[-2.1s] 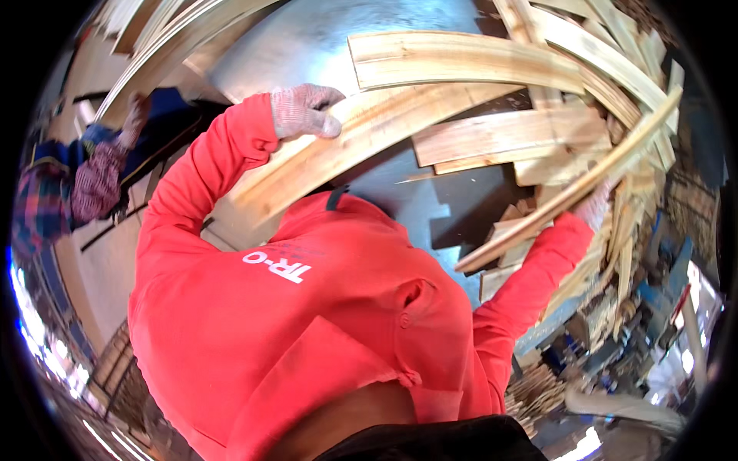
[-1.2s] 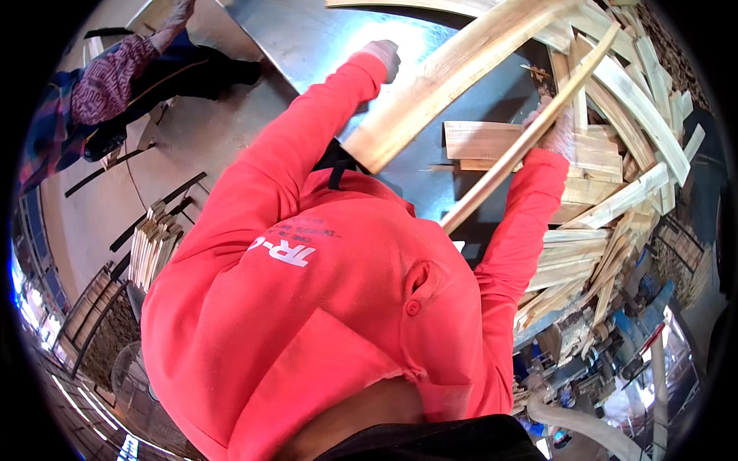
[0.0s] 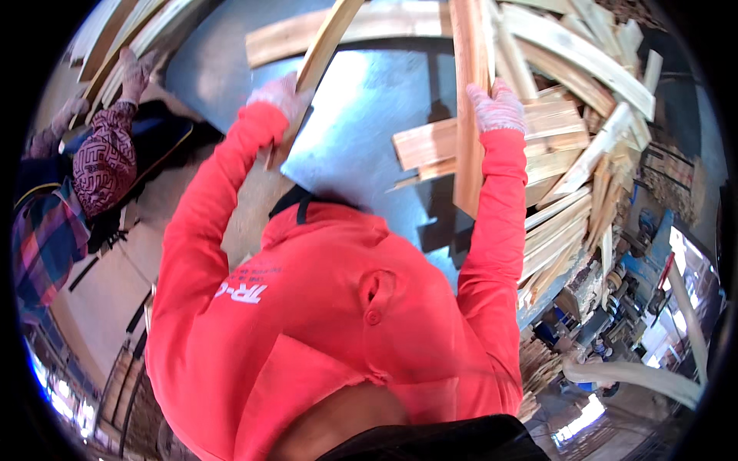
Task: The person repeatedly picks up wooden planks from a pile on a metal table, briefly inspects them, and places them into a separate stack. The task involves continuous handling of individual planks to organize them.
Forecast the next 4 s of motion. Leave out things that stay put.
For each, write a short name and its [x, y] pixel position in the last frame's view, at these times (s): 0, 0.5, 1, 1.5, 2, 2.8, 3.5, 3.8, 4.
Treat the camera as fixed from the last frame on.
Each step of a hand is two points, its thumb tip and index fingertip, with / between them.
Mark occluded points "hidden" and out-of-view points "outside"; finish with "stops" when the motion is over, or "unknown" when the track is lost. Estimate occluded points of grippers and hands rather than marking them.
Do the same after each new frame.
wide honey-brown plank: [317, 63] [364, 74] [417, 46] [355, 55] [402, 28] [373, 21] [104, 135] [118, 163] [121, 160]
long pale plank: [470, 92] [373, 9] [246, 35] [262, 29] [257, 40] [168, 90] [69, 228] [66, 181] [69, 185]
left hand: [311, 93]/[297, 80] [324, 127]/[314, 118] [329, 144]/[319, 132] [331, 110]/[338, 102] [272, 88]/[236, 53] [197, 170]/[192, 148] [83, 232]/[83, 234] [76, 176]/[75, 175] [74, 182]/[75, 181]
right hand: [467, 84]/[482, 79] [524, 8]/outside outside [446, 39]/[469, 10] [389, 103]/[396, 94] [358, 98]/[369, 85] [172, 191]/[181, 170] [154, 216]/[155, 200] [152, 221]/[155, 206]

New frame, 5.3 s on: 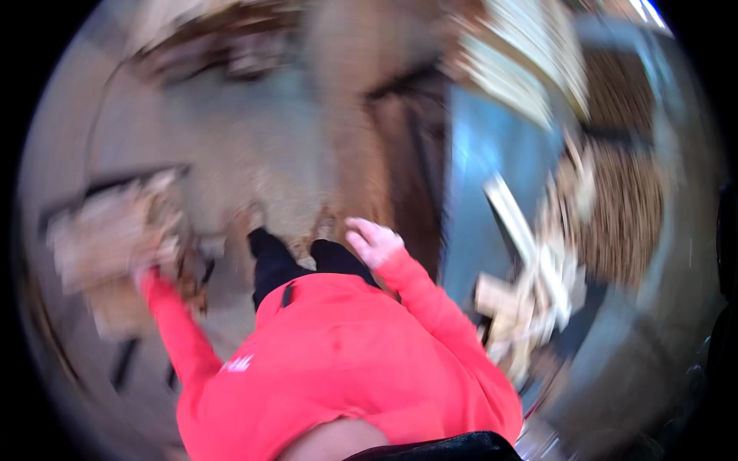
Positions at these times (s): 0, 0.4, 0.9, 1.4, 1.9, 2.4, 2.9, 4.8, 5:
pale plank with brown streak: [513, 219] [513, 236] [514, 248] [490, 285] [487, 257] [497, 212] [501, 192] stops
short pinkish plank: [518, 310] [518, 310] [524, 316] [495, 287] [501, 238] [492, 217] [491, 204] [575, 119] hidden
knotty plank with orange grain: [519, 321] [519, 321] [519, 321] [497, 304] [497, 276] [499, 267] stops
smooth tan plank: hidden [539, 350] [539, 350] [539, 350] [539, 350] [539, 350] [511, 318] [494, 198] [494, 198]
left hand: [140, 228]/[133, 232] [337, 217]/[329, 209] [505, 265]/[497, 255] [492, 297]/[494, 281] [518, 240]/[501, 252] [468, 224]/[466, 219] [472, 209]/[469, 201] [568, 134]/[566, 121] [554, 169]/[555, 158]
right hand: [353, 236]/[353, 224] [501, 239]/[520, 223] [531, 285]/[530, 282] [475, 301]/[474, 306] [486, 285]/[487, 285] [470, 248]/[474, 245] [484, 313]/[487, 314] [508, 310]/[508, 317] [496, 303]/[508, 314]

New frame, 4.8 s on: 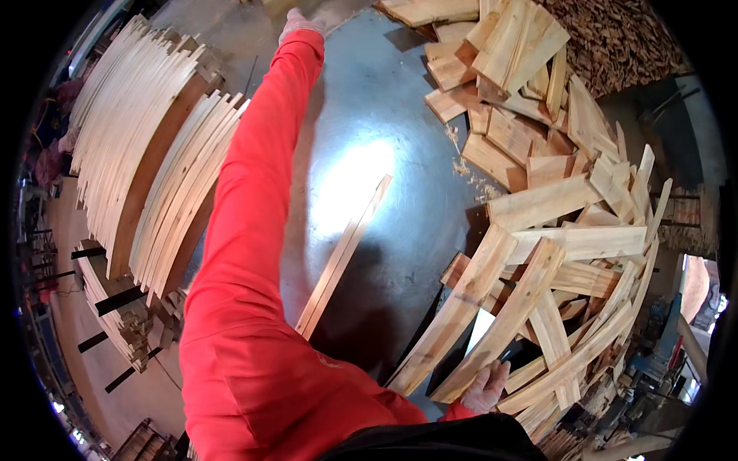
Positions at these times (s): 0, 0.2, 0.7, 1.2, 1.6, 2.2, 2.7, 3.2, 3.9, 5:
knotty plank with orange grain: [455, 305] [455, 305] [434, 311] [432, 340] [305, 281] [251, 264] stops
golden knotty plank: [507, 317] [508, 310] [467, 355] [503, 376] [510, 351] [386, 334] [344, 285] [350, 310] [350, 310] hidden
wide pinkish knotty plank: hidden hidden [557, 336] [557, 336] [557, 336] [557, 336] [552, 324] [496, 352] [360, 294] [348, 321]
light tan plank: hidden hidden [565, 359] [565, 359] [565, 359] [565, 359] [565, 359] [505, 353] [372, 323] [466, 440]
pale plank with dark stripe: hidden hidden [502, 266] [502, 266] [502, 266] [502, 266] [502, 266] [502, 266] [502, 266] [389, 290]
left hand: [320, 24]/[300, 18] [334, 123]/[324, 99] [423, 349]/[400, 312] [413, 372]/[408, 348] [246, 331]/[234, 308] [322, 353]/[293, 309] [304, 343]/[292, 310] [473, 393]/[476, 377] [334, 351]/[308, 319] [376, 366]/[364, 355]
right hand: [488, 370]/[508, 363] [476, 356]/[514, 350] [460, 363]/[470, 355] [423, 377]/[426, 357] [467, 367]/[508, 356] [384, 343]/[405, 325] [538, 339]/[570, 320] [516, 381]/[561, 384] [352, 324]/[368, 308] [556, 316]/[573, 307]

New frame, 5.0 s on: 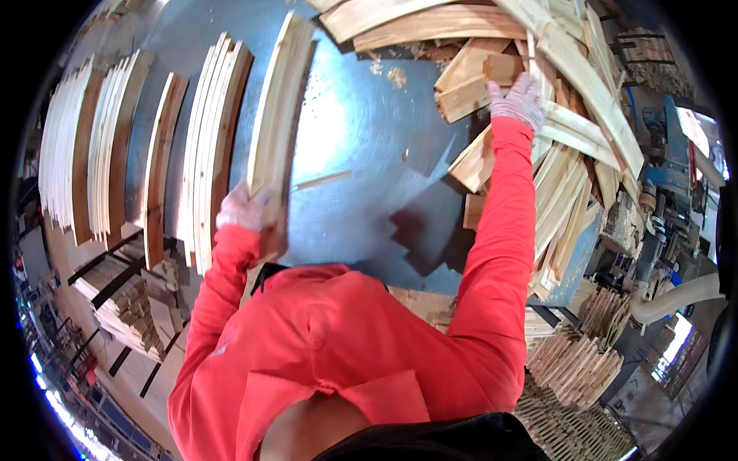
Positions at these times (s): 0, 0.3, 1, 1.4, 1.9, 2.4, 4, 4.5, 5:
pale plank with dark stripe: [277, 127] [246, 126] [218, 190] hidden hidden hidden hidden hidden hidden
cream plank: [542, 23] [517, 12] [338, 126] [241, 150] [227, 147] [227, 147] hidden hidden hidden
long cream plank: [594, 98] [602, 150] [377, 172] [320, 146] [241, 156] [241, 156] [241, 156] [237, 156] [234, 152]
pale plank with dark knots: hidden hidden [529, 175] [529, 175] [559, 192] [413, 135] [181, 178] [200, 146] [204, 141]
broad pale plank: [475, 159] [475, 159] [475, 159] [475, 159] [475, 159] [503, 145] [230, 179] [260, 156] [248, 147]
left hand: [268, 193]/[259, 190] [227, 202]/[196, 172] [335, 138]/[332, 114] [238, 198]/[218, 188] [190, 196]/[179, 176] [431, 192]/[430, 156] [162, 215]/[150, 205] [202, 188]/[179, 182] [204, 143]/[201, 127]
right hand: [481, 81]/[500, 68] [538, 67]/[575, 40] [370, 115]/[363, 107] [307, 147]/[326, 140] [485, 127]/[523, 94] [500, 90]/[510, 77] [211, 180]/[221, 147] [248, 159]/[293, 139] [226, 152]/[278, 123]

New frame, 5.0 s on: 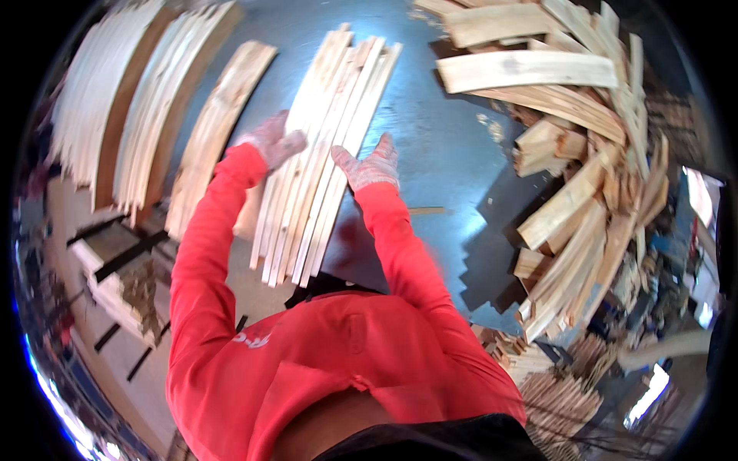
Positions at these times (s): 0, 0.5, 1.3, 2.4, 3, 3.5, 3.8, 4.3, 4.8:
knotty plank with orange grain: [213, 127] [219, 123] [228, 117] [163, 209] [166, 204] [209, 98] [334, 136] [197, 131] [130, 290]
long cream plank: [331, 156] [361, 68] [352, 120] hidden hidden hidden hidden hidden hidden
pale plank with dark knots: [297, 133] [294, 69] [313, 130] hidden hidden hidden hidden hidden hidden
broad pale plank: [348, 156] [388, 69] [371, 125] [220, 124] stops
long thin cream plank: hidden hidden hidden hidden [218, 98] [325, 90] [331, 154] [183, 139] [121, 298]
left hand: [299, 135]/[292, 115] [321, 45]/[325, 16] [211, 148]/[183, 133] [178, 259]/[166, 231] [161, 245]/[160, 220] [172, 198]/[155, 184] [291, 195]/[274, 163] [180, 242]/[150, 221] [128, 311]/[116, 322]
right hand: [328, 155]/[379, 139] [409, 25]/[418, 5] [347, 166]/[379, 135] [238, 118]/[249, 100] outside outside [405, 44]/[407, 44] [221, 136]/[239, 116] [252, 133]/[259, 137]

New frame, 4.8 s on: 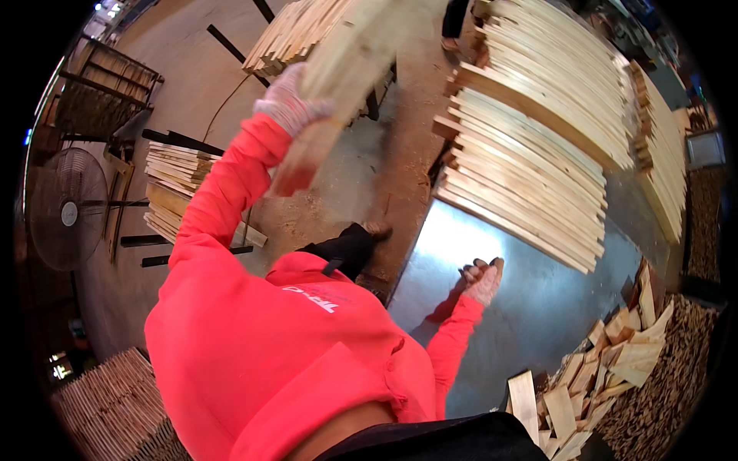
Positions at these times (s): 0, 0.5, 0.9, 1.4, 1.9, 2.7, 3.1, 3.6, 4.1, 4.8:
knotty plank with orange grain: [334, 81] [301, 15] hidden hidden hidden hidden hidden hidden hidden hidden
long thin cream plank: [346, 90] [306, 19] hidden hidden hidden hidden hidden hidden hidden hidden
whitish plank: [524, 403] [524, 403] [524, 403] [524, 403] [501, 406] [439, 368] [423, 367] [438, 354] [465, 334] [469, 366]
orange-streaked plank: hidden hidden hidden [512, 444] [502, 445] [452, 396] [448, 401] [453, 404] [592, 414] hidden
plank with orange end: hidden hidden hidden outside outside outside [479, 437] [467, 424] [467, 424] [449, 386]
left hand: [331, 103]/[307, 67] [301, 21]/[285, 18] [317, 30]/[315, 29] [414, 320]/[423, 312] [475, 398]/[506, 377] [437, 386]/[443, 376] [466, 377]/[465, 369] [468, 354]/[468, 352] [442, 337]/[449, 317] [444, 369]/[441, 363]
right hand: [499, 266]/[492, 266] [475, 287]/[487, 294] [423, 279]/[440, 285] [512, 415]/[497, 422] [473, 386]/[478, 393] [475, 441]/[469, 449] [479, 439]/[478, 444] [412, 402]/[428, 389] [579, 420]/[584, 411] [438, 377]/[457, 388]

